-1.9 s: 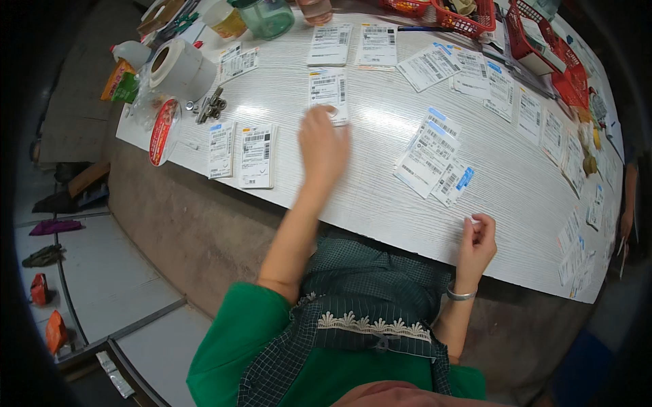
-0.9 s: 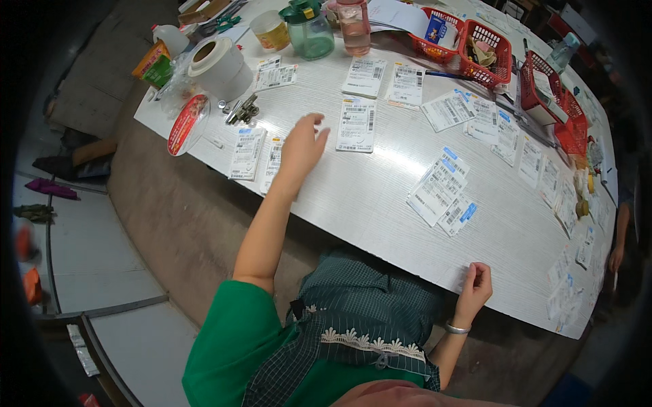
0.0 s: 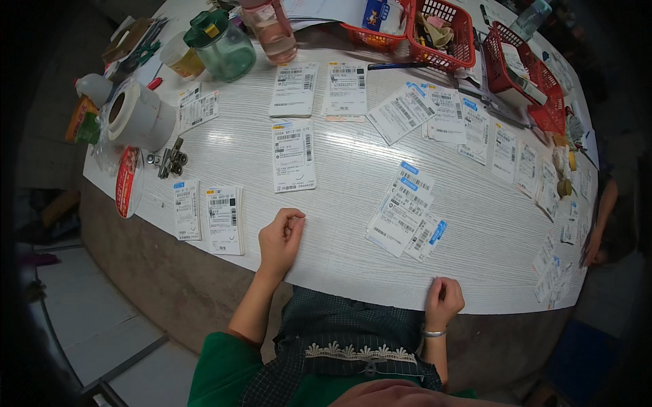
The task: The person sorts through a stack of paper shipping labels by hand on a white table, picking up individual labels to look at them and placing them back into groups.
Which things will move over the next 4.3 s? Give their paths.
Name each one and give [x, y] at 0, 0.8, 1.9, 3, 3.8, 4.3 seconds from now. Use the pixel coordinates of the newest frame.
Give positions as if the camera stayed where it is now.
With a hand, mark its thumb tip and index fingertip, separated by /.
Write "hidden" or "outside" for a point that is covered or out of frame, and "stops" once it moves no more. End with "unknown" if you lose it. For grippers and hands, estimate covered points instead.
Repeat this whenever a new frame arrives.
stack of shipping labels: [293, 155] [293, 155] [296, 151] [312, 134] [308, 223] [295, 133]
left hand: [300, 220]/[300, 219] [299, 219]/[298, 217] [297, 159]/[272, 148] [300, 147]/[287, 132] [276, 220]/[282, 207] [280, 146]/[267, 133]

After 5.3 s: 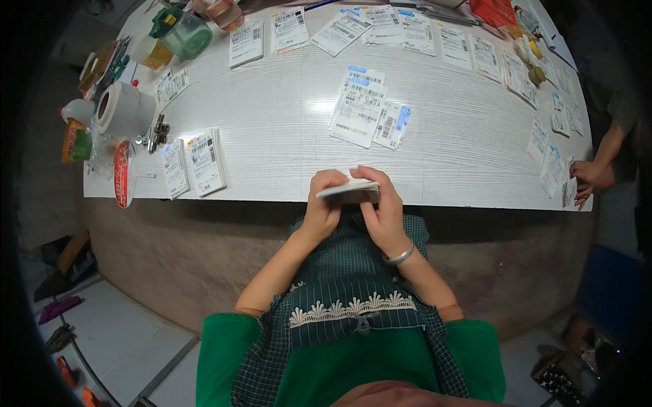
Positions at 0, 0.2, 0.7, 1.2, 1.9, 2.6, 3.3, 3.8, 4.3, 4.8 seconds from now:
stack of shipping labels: [349, 189] [360, 177] [381, 189] [372, 185] [370, 180] [355, 183] [368, 180] [353, 168] [357, 167] [358, 167]
yellow-logo shipping label: hidden hidden [389, 189] [396, 185] [445, 169] [445, 170] [445, 170] [445, 170] [445, 170] [454, 169]
blue-logo shipping label 741: hidden hidden hidden [358, 178] [372, 178] [389, 184] [443, 167] [443, 167] [473, 179] [496, 173]
blue-logo shipping label 201: hidden hidden hidden hidden hidden [349, 177] [401, 182] [378, 171] stops
blue-logo shipping label 700: hidden hidden hidden hidden hidden hidden [361, 174] [335, 165] stops
left hand: [338, 193]/[339, 181] [349, 195]/[347, 177] [377, 215]/[386, 211] [378, 209]/[382, 202] [378, 208]/[384, 200] [371, 210]/[375, 200] [388, 209]/[390, 198] [359, 196]/[363, 188] stops
right hand: [360, 196]/[365, 166] [372, 190]/[378, 194] [399, 206]/[405, 198] [399, 209]/[410, 219] [452, 191]/[457, 201] [401, 208]/[408, 213] [411, 204]/[422, 208] [448, 201]/[452, 197] [469, 213]/[473, 198] [438, 205]/[448, 187]

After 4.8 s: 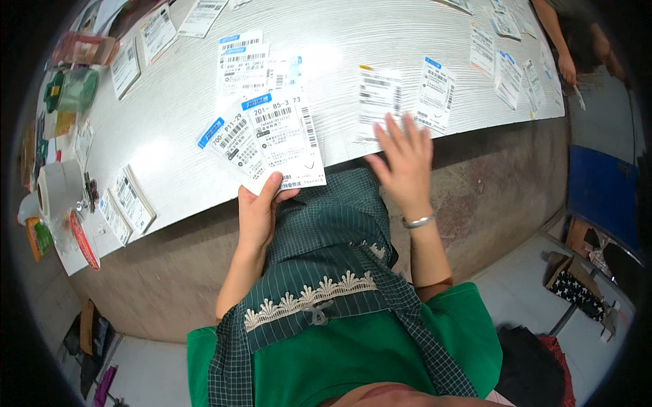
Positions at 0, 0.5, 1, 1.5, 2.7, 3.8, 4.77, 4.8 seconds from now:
stack of shipping labels: [265, 142] [282, 144] [331, 122] [367, 120] [370, 105] [248, 147] [281, 147] [281, 147]
yellow-logo shipping label: [379, 105] [364, 56] stops
blue-logo shipping label 201: [286, 139] [304, 144] [390, 136] [438, 106] hidden hidden hidden hidden
blue-logo shipping label 700: [236, 149] [254, 149] [332, 122] [392, 128] [428, 105] stops
blue-logo shipping label: hidden hidden hidden hidden [371, 106] [330, 141] [344, 128] [344, 128]
blue-logo shipping label: hidden hidden hidden hidden hidden [254, 148] [300, 154] [301, 154]
left hand: [275, 173]/[278, 161] [290, 177]/[291, 165] [359, 159]/[358, 147] [384, 159]/[379, 143] [389, 140]/[386, 126] [272, 172]/[277, 161] [311, 179]/[307, 161] [311, 178]/[307, 160]
right hand: [374, 152]/[380, 127] [411, 135]/[420, 115] [397, 157]/[407, 166] [408, 150]/[420, 156] [440, 116]/[450, 122] [349, 155]/[361, 160] [330, 168]/[340, 167] [330, 169]/[341, 168]

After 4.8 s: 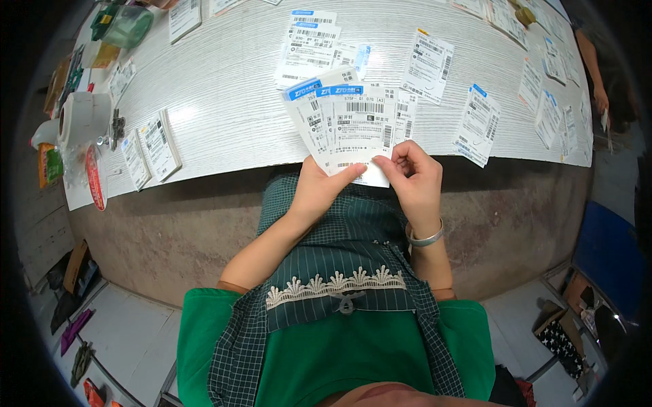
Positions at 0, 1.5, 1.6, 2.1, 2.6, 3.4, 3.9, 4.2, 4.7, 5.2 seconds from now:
stack of shipping labels: [336, 127] hidden [237, 142] [254, 134] [269, 141] [260, 149] [374, 129] [415, 118] [416, 94] [432, 107]
loose pile of blue-logo labels: [318, 49] [321, 45] [321, 38] [329, 24] stops
blue-logo shipping label: [363, 135] hidden [245, 139] [267, 131] [303, 134] [343, 116] stops
blue-logo shipping label: hidden hidden hidden hidden hidden [301, 147] [466, 132] [476, 125] [484, 131] hidden
blue-logo shipping label: hidden hidden hidden hidden hidden hidden [378, 130] [428, 124] [457, 117] [478, 128]
blue-logo shipping label: hidden hidden hidden hidden hidden hidden hidden hidden [437, 89] [457, 105]
right hand: [380, 160]/[390, 162] [299, 119]/[314, 84] [301, 107]/[315, 74] [299, 147]/[307, 138] [336, 156]/[347, 160] [322, 173]/[336, 175] [470, 157]/[471, 176] [483, 145]/[489, 155] [486, 142]/[492, 153] [488, 144]/[497, 159]

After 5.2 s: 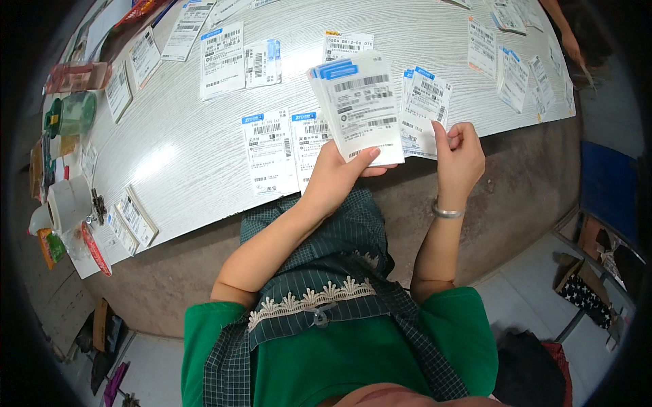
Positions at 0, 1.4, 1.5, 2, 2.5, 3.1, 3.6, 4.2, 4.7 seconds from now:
stack of shipping labels: [360, 110] [361, 113] [363, 115] [347, 109] [340, 110] [350, 106] [340, 105] [274, 122] [158, 183]
blue-logo shipping label: [366, 112] [435, 113] [435, 113] [435, 113] hidden hidden hidden hidden hidden
blue-logo shipping label: hidden [372, 114] [379, 119] [394, 127] [438, 108] hidden hidden hidden hidden
blue-logo shipping label: hidden hidden hidden [349, 112] [394, 116] hidden hidden hidden hidden
blue-logo shipping label: hidden hidden hidden hidden [348, 110] [427, 110] hidden hidden hidden
blue-logo shipping label: hidden hidden hidden hidden hidden [362, 105] [417, 115] stops
blue-logo shipping label: hidden hidden hidden hidden hidden hidden [350, 108] [340, 140] [266, 158]
blue-logo shipping label 146: hidden hidden hidden hidden hidden hidden hidden [281, 125] [160, 183]
left hand: [379, 148]/[378, 131] [380, 149]/[386, 139] [381, 152]/[387, 139] [376, 151]/[383, 140] [376, 152]/[378, 136] [374, 147]/[376, 132] [361, 142]/[367, 131] [314, 162]/[321, 147] [181, 191]/[187, 175]
right hand: [440, 126]/[453, 140] [399, 142]/[411, 145] [404, 142]/[416, 145] [417, 145]/[424, 154] [406, 142]/[420, 153] [432, 130]/[441, 140] [423, 136]/[429, 146] [364, 149]/[370, 155] [293, 162]/[302, 167]

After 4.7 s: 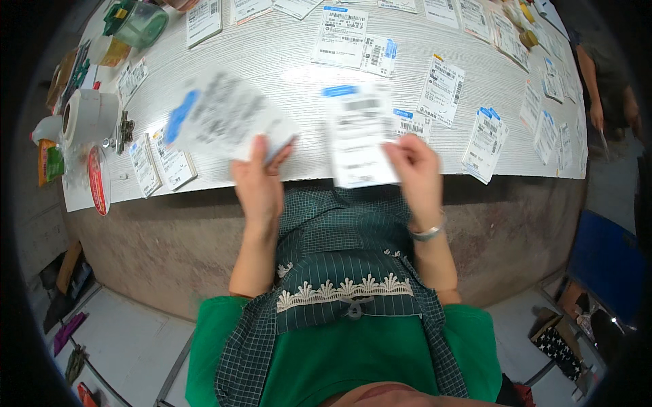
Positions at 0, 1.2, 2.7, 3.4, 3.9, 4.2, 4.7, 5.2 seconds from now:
stack of shipping labels: [230, 120] [420, 122] [433, 122] [421, 107] [427, 117] [436, 122] [432, 120] hidden
blue-logo shipping label 146: [234, 120] [292, 129] stops
blue-logo shipping label: hidden [444, 141] [492, 136] hidden hidden hidden hidden hidden
blue-logo shipping label: hidden hidden [461, 139] [475, 141] [497, 142] [497, 142] hidden hidden
blue-logo shipping label: hidden hidden hidden [427, 111] [463, 137] [469, 140] [490, 146] hidden
blue-logo shipping label: hidden hidden hidden hidden hidden hidden [463, 134] [482, 144]
left hand: [258, 137]/[265, 125] [437, 163]/[433, 154] [442, 157]/[442, 146] [440, 154]/[438, 144] [443, 160]/[441, 148] [443, 159]/[444, 149] [438, 153]/[440, 145] unknown
right hand: [383, 148]/[388, 155] [487, 156]/[491, 163] [470, 157]/[476, 165] [469, 160]/[477, 173] [466, 162]/[473, 170] [484, 166]/[484, 173] [494, 166]/[491, 169] [488, 160]/[492, 169]

